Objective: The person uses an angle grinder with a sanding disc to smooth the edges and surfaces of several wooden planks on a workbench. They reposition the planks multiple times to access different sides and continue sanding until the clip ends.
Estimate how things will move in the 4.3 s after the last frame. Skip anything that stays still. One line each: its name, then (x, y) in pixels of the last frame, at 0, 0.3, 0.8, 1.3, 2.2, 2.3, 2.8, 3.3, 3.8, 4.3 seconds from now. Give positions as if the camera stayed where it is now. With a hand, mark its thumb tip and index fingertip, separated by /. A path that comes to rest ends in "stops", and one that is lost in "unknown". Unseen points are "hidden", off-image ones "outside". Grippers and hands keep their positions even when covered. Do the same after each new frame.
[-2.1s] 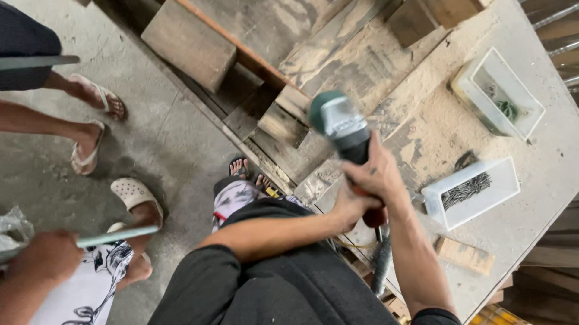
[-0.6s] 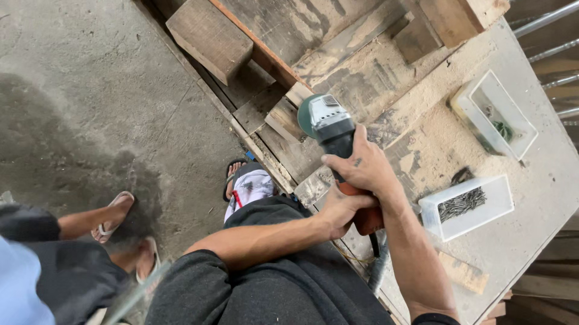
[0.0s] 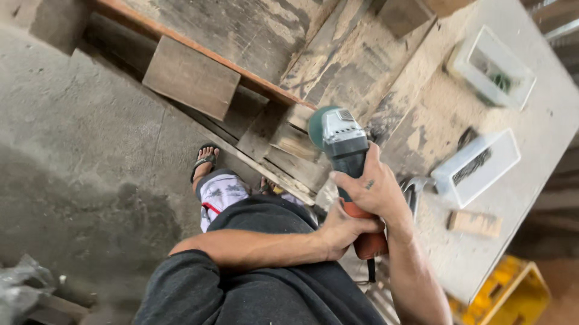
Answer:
angle grinder with green sanding disc: (349, 164) (335, 186) (335, 212) (318, 198) (312, 214) (297, 208) (299, 213) (323, 229) (333, 216) (332, 223)
left hand: (381, 224)/(378, 205) (347, 257)/(350, 237) (317, 285)/(329, 261) (313, 273)/(323, 243) (304, 286)/(317, 262) (296, 282)/(310, 259) (298, 284)/(310, 256) (320, 299)/(326, 273) (329, 286)/(333, 260) (317, 293)/(327, 268)
right hand: (336, 174)/(365, 150) (318, 191)/(352, 175) (308, 211)/(349, 204) (298, 203)/(342, 190) (293, 219)/(339, 203) (283, 218)/(329, 197) (285, 221)/(330, 202) (309, 230)/(345, 218) (316, 219)/(348, 211) (313, 225)/(350, 219)

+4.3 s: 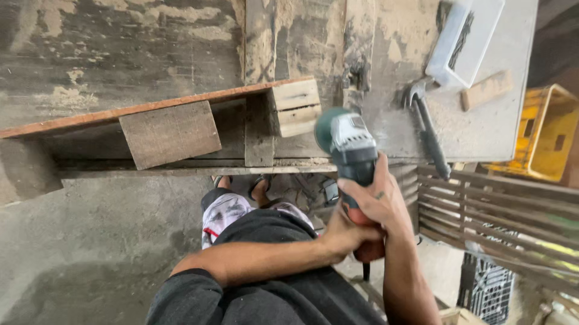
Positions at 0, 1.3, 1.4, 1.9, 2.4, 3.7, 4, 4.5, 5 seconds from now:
angle grinder with green sanding disc: (356, 170) (365, 174) (360, 174) (341, 129) (344, 170) (253, 194) (214, 203) (237, 192) (278, 193)
left hand: (378, 233)/(374, 207) (376, 231)/(374, 210) (374, 231)/(370, 208) (372, 180)/(366, 165) (376, 218)/(360, 196) (275, 264)/(277, 228) (249, 272)/(255, 232) (265, 260)/(269, 228) (293, 263)/(299, 233)
right hand: (342, 182)/(369, 156) (348, 179)/(377, 161) (346, 182)/(374, 159) (333, 139)/(342, 110) (339, 183)/(346, 150) (229, 210)/(268, 175) (200, 220)/(235, 177) (218, 209)/(256, 175) (259, 205)/(297, 179)

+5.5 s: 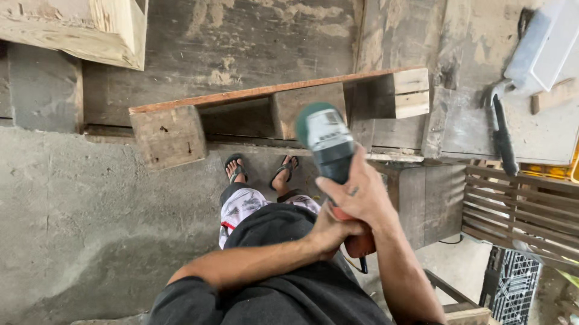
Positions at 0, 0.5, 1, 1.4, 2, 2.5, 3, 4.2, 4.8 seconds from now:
angle grinder with green sanding disc: (337, 167) (359, 146) (330, 138) (323, 136) (315, 136) (320, 133) (352, 129) (366, 131) (356, 136)
left hand: (364, 227)/(361, 198) (380, 208)/(377, 183) (369, 198)/(366, 178) (364, 194)/(360, 177) (362, 188)/(357, 177) (372, 180)/(368, 171) (394, 179)/(388, 168) (399, 185)/(393, 164) (388, 196)/(383, 171)
right hand: (322, 180)/(352, 149) (338, 158)/(369, 133) (322, 150)/(352, 128) (315, 148)/(343, 119) (306, 148)/(333, 120) (313, 142)/(332, 117) (340, 135)/(361, 119) (350, 143)/(375, 111) (345, 148)/(375, 119)

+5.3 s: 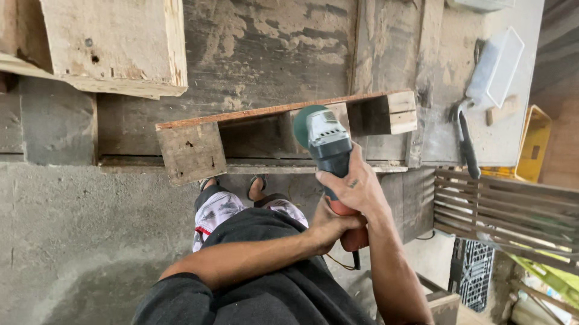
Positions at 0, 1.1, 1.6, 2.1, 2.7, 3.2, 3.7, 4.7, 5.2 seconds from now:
angle grinder with green sanding disc: (336, 164) (357, 189) (365, 172) (360, 167) (329, 169) (282, 187) (273, 195) (248, 162) (235, 156)
left hand: (362, 218)/(356, 195) (377, 239)/(376, 221) (381, 229)/(379, 213) (369, 226)/(369, 207) (351, 228)/(350, 205) (314, 250)/(309, 213) (287, 268)/(288, 231) (280, 229)/(283, 207) (271, 218)/(275, 198)
right hand: (321, 174)/(347, 144) (348, 187)/(370, 171) (355, 179)/(376, 169) (345, 173)/(369, 164) (315, 181)/(343, 159) (269, 203)/(298, 160) (247, 208)/(284, 182) (232, 173)/(274, 146) (222, 166)/(261, 142)

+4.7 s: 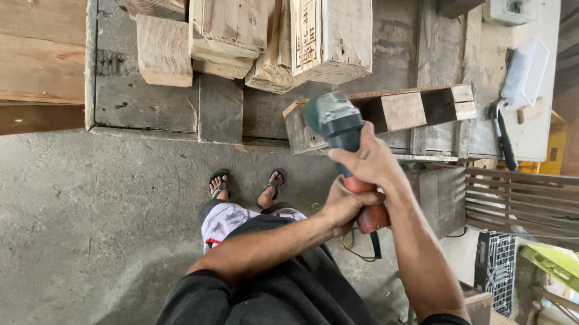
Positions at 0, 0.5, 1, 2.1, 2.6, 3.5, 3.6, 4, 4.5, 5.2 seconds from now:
angle grinder with green sanding disc: (348, 145) (339, 140) (358, 134) (367, 149) (367, 160) (354, 160) (356, 148) (351, 144) (346, 163) (343, 172)
left hand: (382, 197)/(380, 181) (376, 188)/(374, 173) (388, 184)/(384, 170) (397, 200)/(393, 185) (394, 222)/(390, 204) (384, 212)/(381, 196) (380, 207)/(379, 191) (378, 198)/(374, 180) (379, 214)/(375, 191) (375, 228)/(373, 202)
right hand: (337, 154)/(365, 134) (330, 148)/(355, 130) (341, 142)/(366, 129) (356, 155)/(377, 137) (357, 173)/(380, 161) (341, 167)/(367, 149) (337, 160)/(365, 143) (334, 154)/(361, 134) (337, 170)/(363, 144) (334, 183)/(360, 155)

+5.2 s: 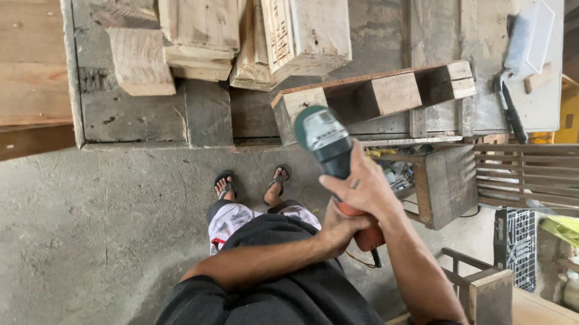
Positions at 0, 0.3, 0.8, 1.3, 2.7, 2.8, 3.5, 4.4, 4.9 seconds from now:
angle grinder with green sanding disc: (338, 163) (361, 137) (345, 137) (391, 162) (432, 243) (433, 243) (439, 256) (449, 205) (469, 174)
wooden plank with three blocks: (394, 93) (394, 93) (394, 93) (394, 93) (422, 58) (418, 65) (402, 77) (387, 112) (387, 112)
left hand: (375, 217)/(371, 191) (384, 192)/(382, 174) (379, 190)/(377, 173) (386, 216)/(382, 187) (413, 51)/(367, 11) (409, 51)/(354, 34) (358, 102)/(383, 48) (388, 188)/(397, 155) (476, 213)/(471, 203)
right hand: (329, 176)/(354, 144) (340, 148)/(370, 124) (332, 150)/(363, 120) (376, 168)/(396, 150) (437, 243)/(427, 233) (438, 243)/(428, 233) (443, 255)/(441, 247) (442, 205)/(443, 196) (462, 170)/(465, 168)

